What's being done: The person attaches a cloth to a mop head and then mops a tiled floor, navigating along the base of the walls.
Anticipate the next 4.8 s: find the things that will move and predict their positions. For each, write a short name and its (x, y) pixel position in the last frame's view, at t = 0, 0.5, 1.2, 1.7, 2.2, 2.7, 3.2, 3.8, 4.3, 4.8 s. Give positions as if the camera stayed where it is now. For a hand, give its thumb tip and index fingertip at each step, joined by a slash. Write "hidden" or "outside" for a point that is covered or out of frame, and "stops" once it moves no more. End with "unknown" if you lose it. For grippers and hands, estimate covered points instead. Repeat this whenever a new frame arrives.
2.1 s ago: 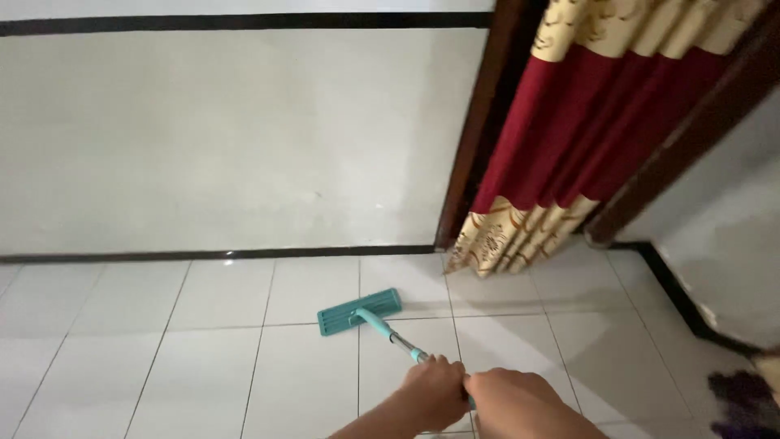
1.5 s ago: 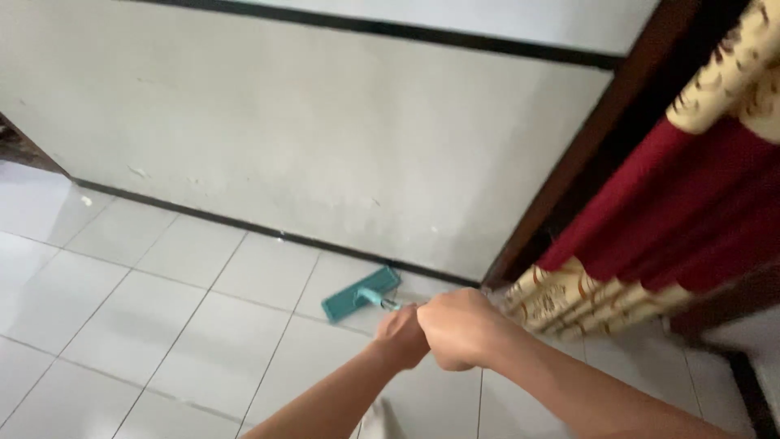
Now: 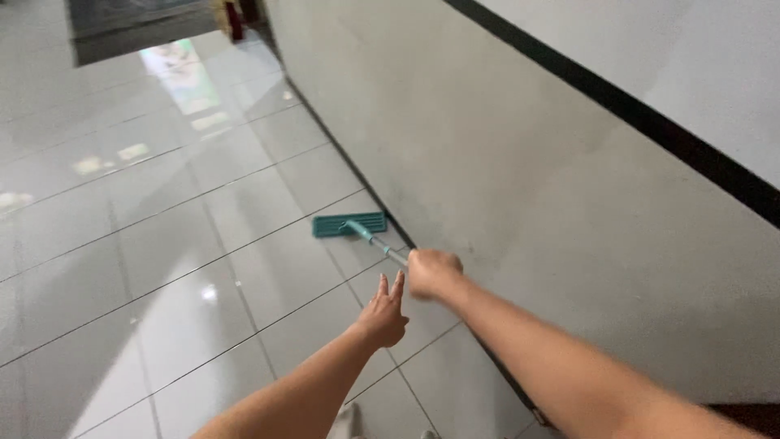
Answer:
teal flat mop: (360, 229) (406, 280) (426, 270) (429, 243) (375, 176) (360, 153) (431, 221) (394, 173) (374, 157) (414, 225)
left hand: (402, 323)/(397, 271) (483, 325)/(454, 277) (480, 317)/(488, 303) (488, 284)/(490, 281) (409, 230)/(412, 222) (392, 212)/(398, 206) (498, 295)/(486, 280) (445, 235)/(442, 230) (408, 212)/(412, 204) (482, 283)/(471, 275)
right hand: (423, 286)/(422, 278) (470, 302)/(481, 321) (501, 336)/(506, 340) (507, 280)/(514, 286) (408, 218)/(412, 215) (398, 194)/(397, 189) (521, 297)/(518, 296) (454, 212)/(450, 212) (419, 191)/(415, 181) (502, 282)/(486, 267)

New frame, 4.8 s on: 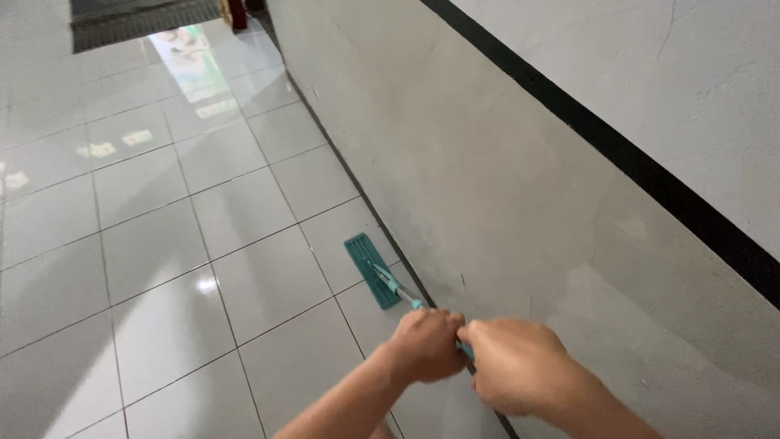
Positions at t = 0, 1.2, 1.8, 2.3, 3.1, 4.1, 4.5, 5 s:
teal flat mop: (385, 278) (370, 226) (382, 236) (337, 179) (372, 217) (294, 67) (274, 25) outside
left hand: (461, 350)/(451, 336) (448, 305)/(428, 250) (449, 294)/(444, 266) (395, 237)/(372, 191) (415, 262)/(417, 250) (333, 105)/(336, 94) (303, 56)/(307, 57) (268, 16)/(273, 14)
right hand: (478, 372)/(463, 343) (447, 292)/(441, 281) (466, 292)/(452, 279) (398, 213)/(396, 213) (429, 265)/(420, 261) (339, 89)/(338, 95) (303, 52)/(305, 56) outside

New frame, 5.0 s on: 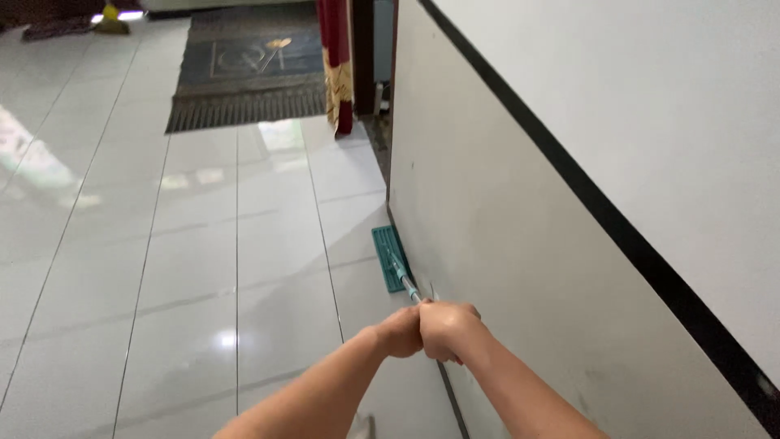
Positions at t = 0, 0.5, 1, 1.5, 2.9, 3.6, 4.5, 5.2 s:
teal flat mop: (397, 266) (368, 177) (365, 126) (294, 107) (303, 87) (325, 68) (242, 67) (109, 145)
left hand: (435, 335)/(441, 319) (393, 238)/(402, 225) (378, 171)/(378, 166) (323, 159)/(335, 183) (322, 126)/(327, 133) (337, 111)/(339, 113) (289, 123)/(289, 133) (169, 219)/(165, 221)
right hand: (450, 344)/(445, 332) (403, 241)/(399, 239) (387, 165)/(384, 172) (351, 158)/(343, 151) (300, 113)/(303, 113) (312, 89)/(316, 92) (225, 115)/(229, 126) outside

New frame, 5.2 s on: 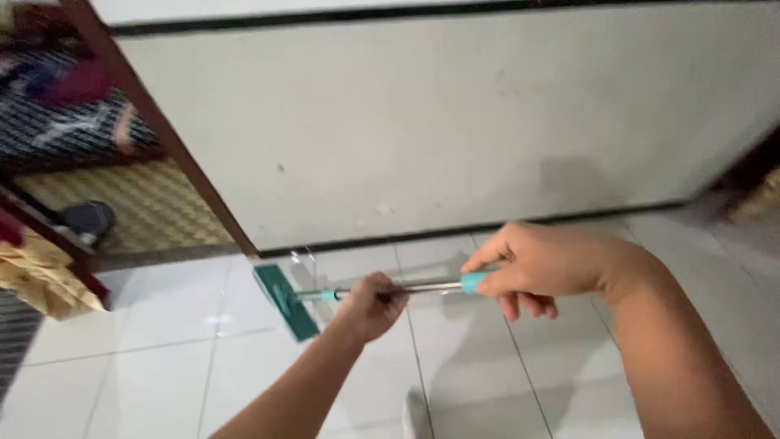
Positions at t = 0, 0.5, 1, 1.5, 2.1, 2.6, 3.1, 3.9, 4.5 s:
teal flat mop: (319, 295) (510, 291) (577, 257) (561, 198) (532, 176) (549, 150) (557, 155) (563, 113) (574, 84)
left hand: (389, 281)/(389, 286) (546, 300)/(552, 309) (596, 283)/(590, 306) (579, 244)/(580, 265) (543, 207)/(539, 234) (595, 144)/(590, 180) (569, 169)/(552, 191) (572, 106)/(562, 131) (625, 71)/(613, 98)
right hand: (473, 291)/(473, 287) (689, 380)/(678, 388) (604, 323)/(598, 318) (556, 274)/(556, 271) (518, 244)/(524, 244) (545, 186)/(541, 190) (505, 197)/(509, 203) (537, 160)/(540, 163) (583, 121)/(582, 129)

